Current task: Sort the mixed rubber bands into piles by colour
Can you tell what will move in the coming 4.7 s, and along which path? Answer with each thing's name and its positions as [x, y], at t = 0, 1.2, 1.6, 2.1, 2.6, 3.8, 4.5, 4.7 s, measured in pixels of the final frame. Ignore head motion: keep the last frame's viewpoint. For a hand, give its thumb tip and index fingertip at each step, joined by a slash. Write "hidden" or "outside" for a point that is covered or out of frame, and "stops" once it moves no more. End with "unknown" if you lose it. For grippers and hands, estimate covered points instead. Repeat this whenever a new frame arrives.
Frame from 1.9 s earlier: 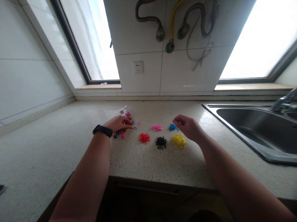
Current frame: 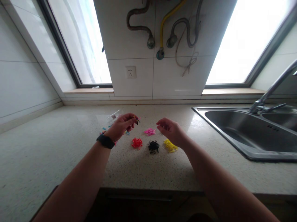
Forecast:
blue rubber band: hidden [152, 126] [153, 126] [156, 126] stops
black rubber band: [137, 122] [149, 127] [148, 125] [142, 121] [142, 122] [142, 122] [144, 125] [145, 127]
pink rubber band: hidden hidden [149, 122] [142, 117] [143, 116] [143, 117] hidden hidden
left hand: [137, 119]/[137, 120] [148, 125]/[149, 125] [146, 123]/[146, 123] [139, 119]/[140, 119] [139, 119]/[140, 119] [140, 119]/[140, 119] [142, 124]/[143, 123] [143, 127]/[145, 126]
right hand: [158, 127]/[157, 126] [155, 129]/[155, 129] [156, 129]/[156, 129] [159, 129]/[160, 128] [162, 129]/[162, 129] stops

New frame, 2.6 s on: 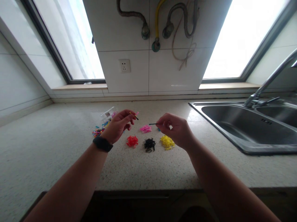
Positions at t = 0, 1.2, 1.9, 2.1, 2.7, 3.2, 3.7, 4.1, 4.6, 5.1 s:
blue rubber band: [153, 124] [154, 124] [155, 123] [154, 123] [155, 121] [162, 120] [163, 125] hidden hidden hidden
black rubber band: [136, 118] [137, 119] [139, 122] [140, 124] [143, 126] [143, 126] [144, 125] [144, 125] [147, 124] [148, 124]
left hand: [134, 116]/[135, 116] [134, 116]/[135, 116] [137, 121]/[139, 120] [138, 124]/[140, 123] [143, 128]/[144, 129] [146, 129]/[146, 130] [145, 129]/[145, 130] [143, 127]/[145, 127] [145, 126]/[147, 125] [146, 125]/[147, 124]
right hand: [158, 126]/[158, 126] [158, 127]/[160, 126] [158, 126]/[160, 125] [158, 126]/[159, 126] [159, 123]/[159, 123] [164, 122]/[164, 123] [165, 124]/[165, 126] [161, 123]/[160, 124] [149, 129]/[148, 127] [149, 127]/[149, 125]

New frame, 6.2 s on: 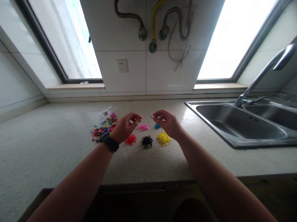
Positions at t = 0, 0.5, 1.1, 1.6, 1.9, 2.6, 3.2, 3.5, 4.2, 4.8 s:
black rubber band: [152, 117] [155, 119] [155, 118] [154, 116] [150, 122] [148, 135] hidden hidden hidden hidden
yellow rubber band: hidden hidden hidden hidden hidden hidden hidden hidden [146, 122] [155, 114]
right hand: [154, 119]/[154, 117] [156, 119]/[157, 116] [156, 119]/[156, 116] [156, 119]/[157, 117] [152, 125]/[151, 123] [150, 135]/[147, 134] [145, 126]/[146, 124] [144, 125]/[146, 124] [147, 123]/[148, 123] [157, 115]/[156, 117]

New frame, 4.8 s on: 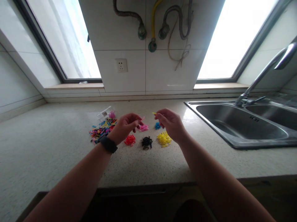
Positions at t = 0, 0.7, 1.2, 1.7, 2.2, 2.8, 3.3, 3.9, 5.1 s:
yellow rubber band: [155, 114] [165, 110] [155, 124] [162, 133] [168, 136] [174, 139] [171, 138] hidden hidden
right hand: [156, 115]/[156, 117] [166, 113]/[163, 116] [158, 124]/[158, 127] [164, 133]/[163, 135] [170, 135]/[167, 136] [169, 128]/[168, 129] [170, 133]/[170, 135] [154, 126]/[154, 126] [149, 124]/[150, 124]

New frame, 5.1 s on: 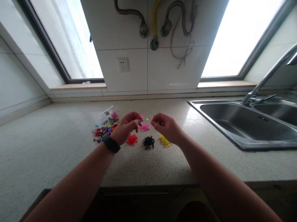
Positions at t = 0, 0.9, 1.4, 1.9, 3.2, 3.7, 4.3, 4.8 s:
yellow rubber band: [148, 120] [153, 117] [152, 118] [153, 118] [155, 115] [153, 118] [153, 119] [164, 112]
pink rubber band: [142, 117] [138, 116] [139, 117] [138, 116] [140, 118] [142, 124] [141, 124] [139, 124]
left hand: [141, 121]/[141, 119] [136, 114]/[136, 118] [136, 114]/[136, 118] [136, 115]/[136, 118] [139, 116]/[138, 118] [143, 124]/[143, 125] [143, 125]/[143, 125] [140, 124]/[140, 124]
right hand: [151, 123]/[152, 124] [156, 119]/[157, 120] [155, 121]/[157, 122] [156, 121]/[157, 121] [158, 120]/[159, 120] [156, 122]/[157, 123] [157, 122]/[158, 123] [165, 116]/[165, 118]

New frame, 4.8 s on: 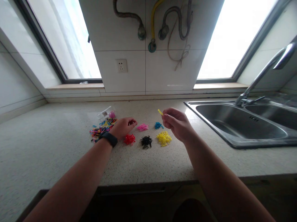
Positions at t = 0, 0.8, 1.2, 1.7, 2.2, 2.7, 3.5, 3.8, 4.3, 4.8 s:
yellow rubber band: [161, 112] [156, 121] [165, 132] hidden hidden hidden hidden hidden hidden hidden
left hand: [138, 124]/[138, 124] [136, 124]/[137, 124] [135, 124]/[135, 125] [135, 123]/[135, 124] [138, 127]/[139, 128] [114, 109]/[116, 112] [123, 122]/[123, 120] [124, 123]/[124, 122] [123, 123]/[123, 124] [122, 123]/[123, 124]
right hand: [161, 116]/[162, 117] [159, 124]/[160, 125] [168, 132]/[168, 133] [165, 126]/[168, 129] [158, 126]/[162, 130] stops

